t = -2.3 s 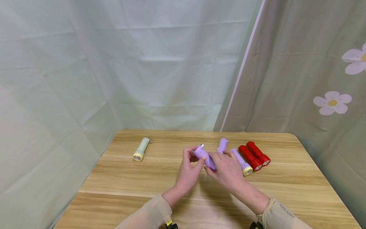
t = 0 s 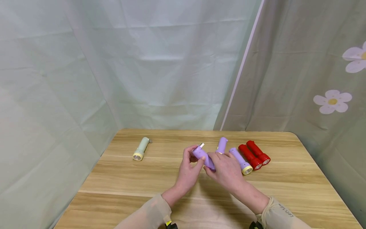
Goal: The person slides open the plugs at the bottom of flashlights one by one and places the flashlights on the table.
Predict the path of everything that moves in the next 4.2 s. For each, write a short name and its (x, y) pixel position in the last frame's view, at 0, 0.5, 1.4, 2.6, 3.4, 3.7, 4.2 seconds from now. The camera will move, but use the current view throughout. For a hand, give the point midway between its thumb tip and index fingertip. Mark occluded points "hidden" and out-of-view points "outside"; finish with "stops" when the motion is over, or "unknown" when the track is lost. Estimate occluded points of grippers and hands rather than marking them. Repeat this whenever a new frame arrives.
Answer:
left hand: (195, 153) (196, 153) (196, 153) (194, 153) (200, 159) (200, 158) (196, 158)

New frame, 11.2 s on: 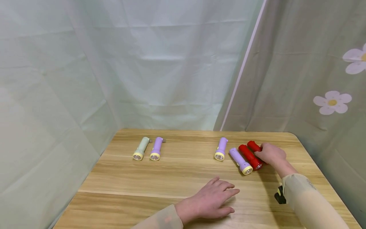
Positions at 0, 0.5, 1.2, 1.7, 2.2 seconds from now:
red flashlight: (257, 151) (258, 151) (259, 151) (262, 152) (265, 146)
right hand: (253, 155) (255, 156) (256, 156) (258, 157) (260, 151)

